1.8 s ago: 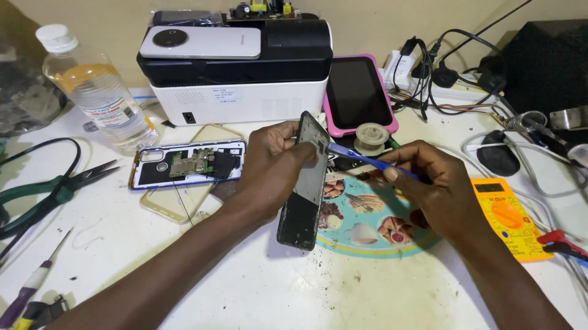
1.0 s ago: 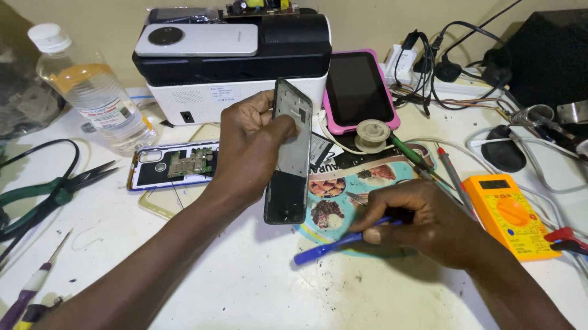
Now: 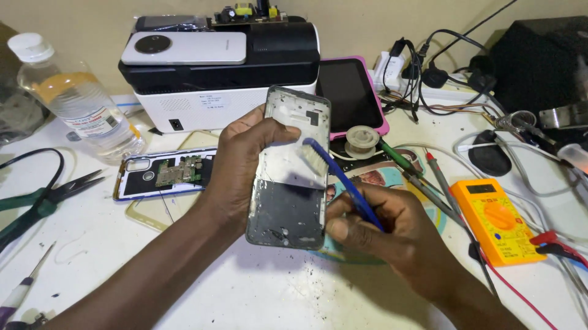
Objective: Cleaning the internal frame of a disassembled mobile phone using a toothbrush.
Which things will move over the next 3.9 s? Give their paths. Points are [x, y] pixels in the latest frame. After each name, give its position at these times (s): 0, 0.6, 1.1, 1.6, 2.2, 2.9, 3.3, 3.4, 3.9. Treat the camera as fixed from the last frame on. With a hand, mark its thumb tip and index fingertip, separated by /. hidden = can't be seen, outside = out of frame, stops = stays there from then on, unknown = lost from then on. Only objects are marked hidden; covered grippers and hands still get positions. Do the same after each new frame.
grey and black phone frame: [291, 169] [306, 174] [311, 171] [319, 171] [324, 161] [284, 130] [289, 136] [297, 145] [316, 193]
blue toothbrush: [349, 188] [369, 193] [371, 189] [379, 186] [376, 182] [347, 238] [343, 210] [326, 226] [390, 169]
left hand: [294, 134]/[301, 113] [313, 123]/[320, 122] [311, 94]/[327, 89] [288, 95]/[311, 82] [291, 82]/[374, 139] [252, 76]/[330, 106] [255, 82]/[334, 114] [265, 92]/[342, 124] [294, 129]/[366, 164]
right hand: [330, 227]/[330, 228] [344, 247]/[344, 233] [344, 247]/[349, 242] [345, 249]/[354, 243] [344, 238]/[376, 245] [356, 237]/[351, 243] [356, 216]/[354, 222] [328, 229]/[327, 238] [399, 175]/[401, 173]

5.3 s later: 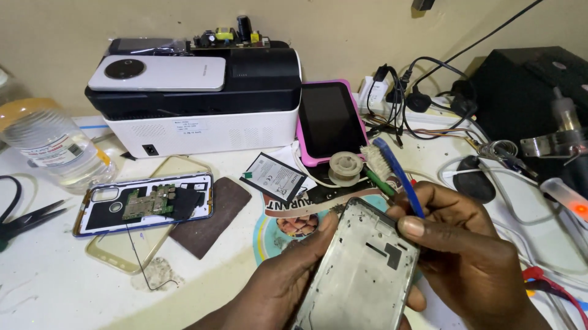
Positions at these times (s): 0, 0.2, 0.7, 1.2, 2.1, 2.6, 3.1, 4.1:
grey and black phone frame: [358, 280] [372, 278] [376, 282] [384, 286] [256, 206] [279, 251] [291, 269] [317, 290]
blue toothbrush: [406, 185] [422, 188] [439, 198] [441, 195] [397, 203] stops
left hand: [333, 209]/[411, 234] [340, 211]/[420, 242] [339, 233]/[362, 218] [335, 225]/[370, 204] [236, 128]/[323, 173] [278, 170]/[341, 193] [291, 186]/[340, 197] [305, 211]/[350, 204]
right hand: [408, 224]/[403, 211] [418, 227]/[395, 215] [430, 235]/[411, 208] [438, 227]/[409, 226] [359, 226]/[362, 219] [333, 244]/[341, 236] [362, 209]/[361, 210] [322, 227]/[324, 229]

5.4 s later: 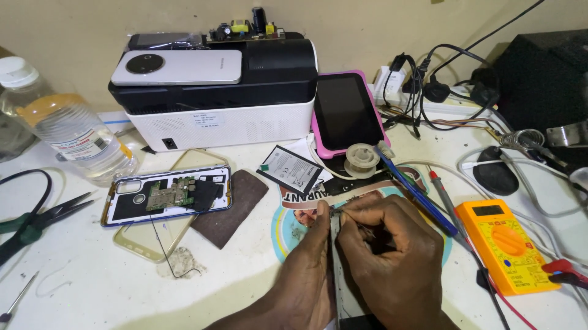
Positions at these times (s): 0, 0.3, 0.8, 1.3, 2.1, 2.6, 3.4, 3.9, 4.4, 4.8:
grey and black phone frame: [343, 282] [347, 281] [339, 276] [328, 274] [325, 275] [326, 275] [325, 274] [328, 276] stops
left hand: [325, 201]/[369, 198] [322, 208]/[360, 199] [312, 199]/[357, 205] [308, 203]/[349, 214] [312, 206]/[344, 215] [311, 203]/[346, 209] [314, 204]/[343, 213] [314, 203]/[343, 213] [310, 197]/[348, 212] [310, 198]/[345, 212]
right hand: [351, 218]/[351, 222] [348, 221]/[342, 208] [345, 222]/[347, 215] [329, 248]/[335, 253] [330, 246]/[334, 254] [335, 244]/[336, 252] [335, 244]/[336, 249] [335, 242]/[340, 246] [339, 239]/[345, 244] [331, 245]/[338, 256]

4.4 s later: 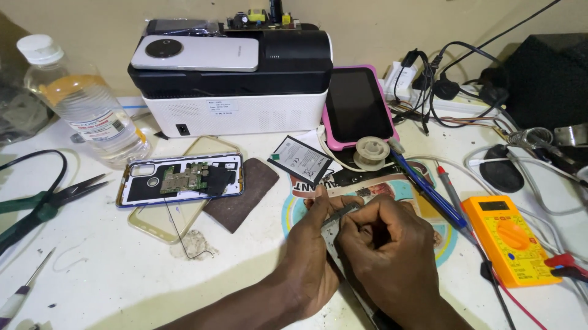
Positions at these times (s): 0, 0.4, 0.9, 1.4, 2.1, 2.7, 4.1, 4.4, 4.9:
grey and black phone frame: [340, 264] [340, 262] [348, 283] [351, 201] [312, 153] [309, 153] [337, 158] stops
left hand: [321, 186]/[358, 201] [321, 186]/[356, 201] [309, 163]/[369, 204] [308, 154]/[353, 167] [342, 190]/[345, 193] [331, 187]/[325, 206] [345, 195]/[311, 224] [343, 196]/[314, 224] [343, 195]/[316, 224]
right hand: [350, 226]/[355, 231] [342, 231]/[349, 242] [383, 204]/[365, 190] [403, 175]/[400, 169] [357, 207]/[359, 195] [363, 201]/[354, 201] [359, 212]/[358, 216] [356, 211]/[358, 216] [345, 221]/[347, 231]

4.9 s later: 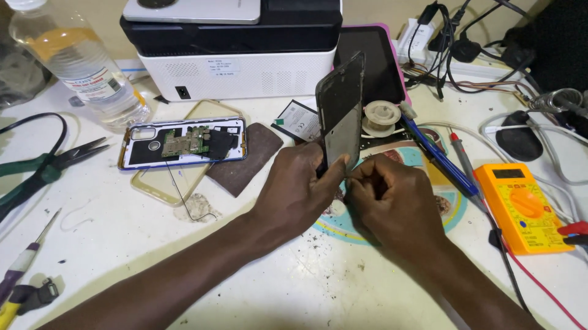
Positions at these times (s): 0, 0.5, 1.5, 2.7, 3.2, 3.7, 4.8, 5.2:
grey and black phone frame: [341, 115] [330, 116] [343, 123] [345, 120] [343, 120] [345, 118] [369, 160] [339, 160]
blue toothbrush: [438, 152] [438, 152] [438, 152] [438, 152] [438, 152] [438, 152] [428, 141] [434, 134]
small thin scraping blade: hidden [349, 170] [334, 189] [323, 184] [321, 188] hidden hidden hidden
left hand: [347, 157]/[319, 187] [342, 152]/[316, 178] [344, 155]/[353, 137] [344, 154]/[352, 143] [340, 155]/[348, 144] [344, 155]/[353, 135] [304, 157]/[338, 145] [348, 179]/[337, 146]
right hand: [349, 186]/[351, 196] [352, 176]/[354, 178] [353, 185]/[344, 181] [338, 181]/[328, 175] [334, 188]/[331, 184] [348, 189]/[336, 185] [423, 150]/[430, 125] [438, 149]/[436, 133]

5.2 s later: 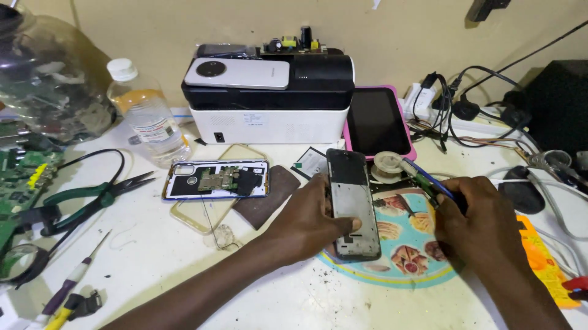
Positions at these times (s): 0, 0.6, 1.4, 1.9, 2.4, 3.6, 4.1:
grey and black phone frame: [353, 204] [358, 215] stops
blue toothbrush: [439, 185] [432, 173] [397, 217] [393, 218] [394, 219] [429, 181] [382, 204]
clear plastic bottle with white cap: [148, 119] [149, 108] [247, 150] [251, 152] [253, 152] [161, 116] [162, 117]
left hand: [360, 222]/[351, 192] [180, 102]/[108, 89] [246, 170]/[302, 145] [257, 173]/[309, 153] [265, 178]/[312, 154] [189, 97]/[111, 78] [345, 201]/[316, 177]
right hand: [443, 199]/[442, 184] [436, 196]/[433, 162] [403, 221]/[398, 215] [399, 220]/[397, 215] [400, 222]/[397, 217] [445, 192]/[446, 188] [378, 219]/[379, 223]

